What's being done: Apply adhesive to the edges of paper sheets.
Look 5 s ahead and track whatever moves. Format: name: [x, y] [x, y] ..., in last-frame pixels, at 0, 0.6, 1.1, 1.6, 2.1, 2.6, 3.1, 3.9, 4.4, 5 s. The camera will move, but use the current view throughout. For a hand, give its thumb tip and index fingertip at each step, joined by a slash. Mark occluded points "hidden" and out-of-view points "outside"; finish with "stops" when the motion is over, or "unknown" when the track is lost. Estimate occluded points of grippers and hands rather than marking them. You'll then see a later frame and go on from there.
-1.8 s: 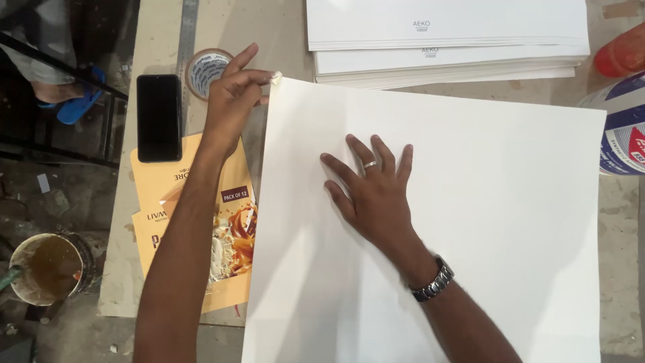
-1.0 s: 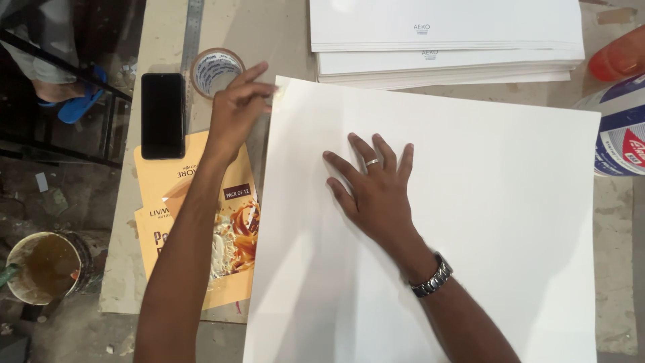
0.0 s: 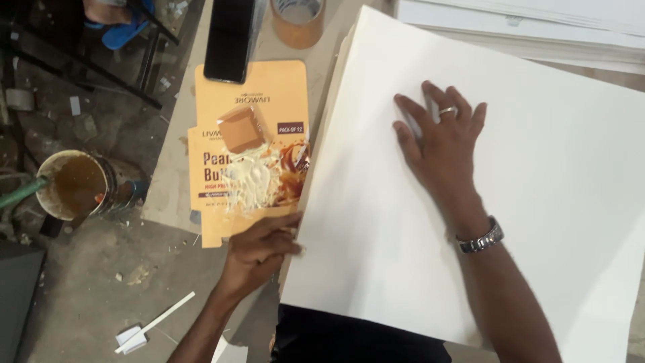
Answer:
large white paper sheet, printed on one side: [476, 197] [476, 197] [476, 197] [476, 197] [476, 197] [476, 197] [490, 192] [472, 201] outside outside
left hand: [286, 254]/[298, 249] [277, 257]/[301, 242] [253, 313]/[261, 299] [340, 32]/[360, 5] [339, 40]/[354, 28] [313, 188]/[324, 182] [317, 343]/[319, 335] [377, 311]/[380, 281] [396, 276]/[394, 252] [385, 273]/[371, 247]
right hand: [398, 128]/[400, 102] [404, 127]/[408, 101] [402, 123]/[404, 97] [395, 131]/[401, 99] [397, 130]/[403, 100] [398, 130]/[404, 101] [405, 136]/[410, 120] [421, 312]/[399, 257] [516, 41]/[511, 25] [471, 5]/outside

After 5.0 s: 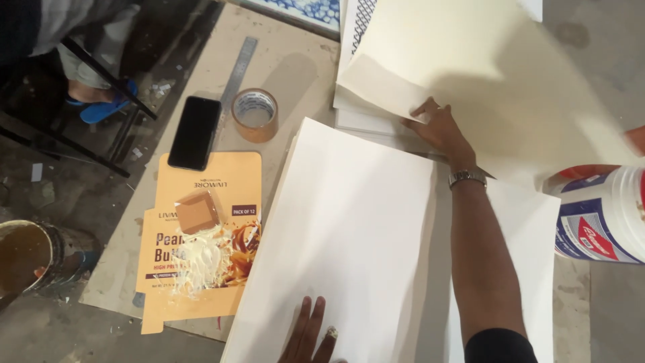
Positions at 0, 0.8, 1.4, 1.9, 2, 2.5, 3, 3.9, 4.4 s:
large white paper sheet, printed on one side: [489, 71] [490, 80] [472, 57] [448, 91] stops
left hand: [344, 357]/[330, 328] [347, 362]/[331, 321] outside/[331, 326] [361, 360]/[347, 311] [359, 358]/[348, 312] [239, 267]/[230, 242] [229, 275]/[224, 266] [295, 171]/[301, 150] [309, 135]/[317, 120]
right hand: [403, 123]/[417, 116] [390, 126]/[400, 117] [381, 140]/[393, 104] [362, 233]/[362, 224] [355, 243]/[356, 227] [353, 246]/[356, 221] [352, 247]/[357, 222] [348, 252]/[359, 220] [349, 254]/[360, 222]

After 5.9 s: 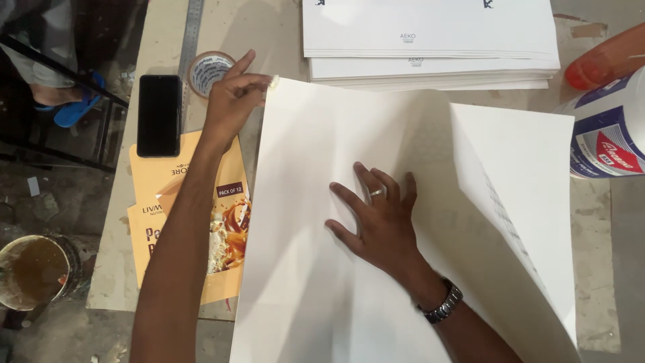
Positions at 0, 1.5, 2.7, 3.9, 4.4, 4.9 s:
left hand: [260, 94]/[270, 80] [235, 361]/[236, 362] [224, 344]/[243, 328] [259, 95]/[272, 77] [260, 88]/[275, 78] [253, 183]/[265, 179]

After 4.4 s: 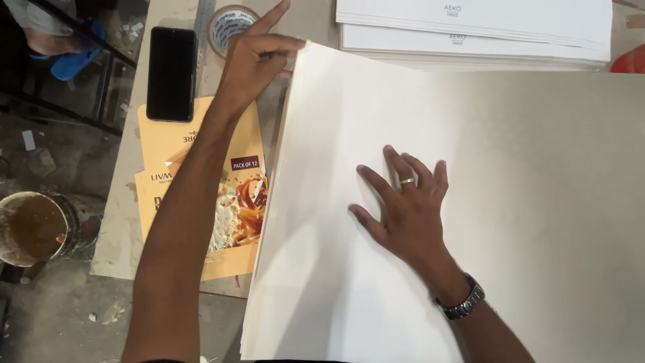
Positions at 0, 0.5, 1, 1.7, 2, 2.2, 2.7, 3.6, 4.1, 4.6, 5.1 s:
large white paper sheet, printed on one side: [443, 217] [443, 217] [443, 217] [443, 217] [445, 204] [433, 218] [431, 236] [440, 221] [497, 37] outside outside
left hand: [283, 54]/[301, 44] [270, 161]/[285, 157] [254, 303]/[257, 303] outside outside/[284, 353] outside [369, 351]/[355, 341] outside/[309, 328] [355, 316]/[336, 279] [352, 314]/[336, 286] [342, 297]/[337, 282]
right hand: [352, 208]/[362, 171] [352, 208]/[362, 171] [358, 206]/[368, 171] [355, 224]/[373, 164] [364, 200]/[381, 156] [359, 272]/[365, 232] [378, 269]/[393, 208] [386, 346]/[370, 271] [407, 104]/[396, 71] outside [415, 4]/outside

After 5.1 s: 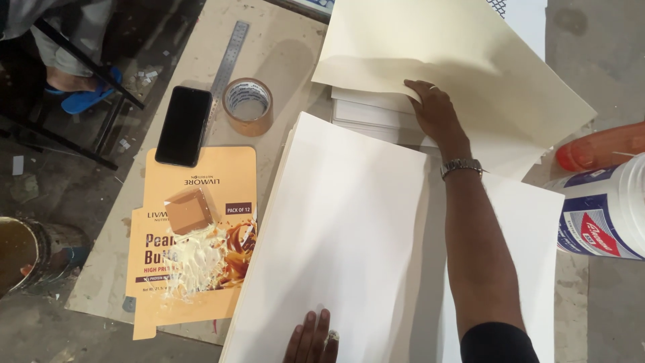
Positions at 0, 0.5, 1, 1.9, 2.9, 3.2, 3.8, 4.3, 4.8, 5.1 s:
large white paper sheet, printed on one side: [453, 55] [451, 59] [414, 32] [477, 109] stops
left hand: [331, 346]/[328, 329] [335, 350]/[331, 331] outside/[331, 333] [243, 327]/[214, 298] [202, 292]/[191, 275] [192, 304]/[185, 293] [180, 290]/[186, 269] [306, 149]/[310, 126] [313, 134]/[318, 118] [307, 142]/[312, 130]
right hand: [409, 98]/[407, 83] [402, 112]/[408, 84] [390, 121]/[394, 94] [326, 258]/[335, 219] [325, 259]/[336, 221] [326, 259]/[337, 221] [326, 259]/[338, 220] [327, 262]/[338, 223] [330, 267]/[339, 225] [330, 267]/[340, 226]

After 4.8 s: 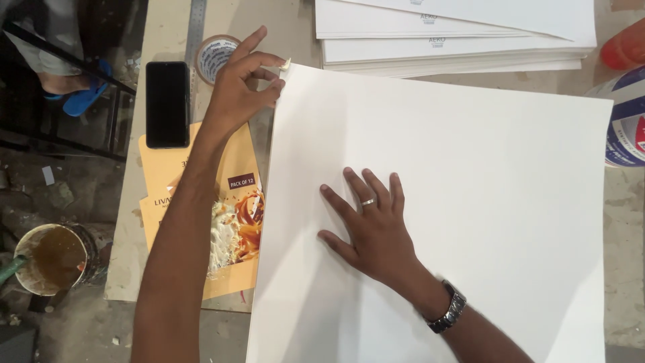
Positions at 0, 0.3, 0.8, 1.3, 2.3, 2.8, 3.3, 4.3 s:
left hand: [282, 87]/[283, 66] [278, 99]/[280, 83] [275, 84]/[283, 65] [272, 84]/[283, 61] [266, 217]/[273, 212] [258, 331]/[262, 331] [251, 329]/[255, 328] outside

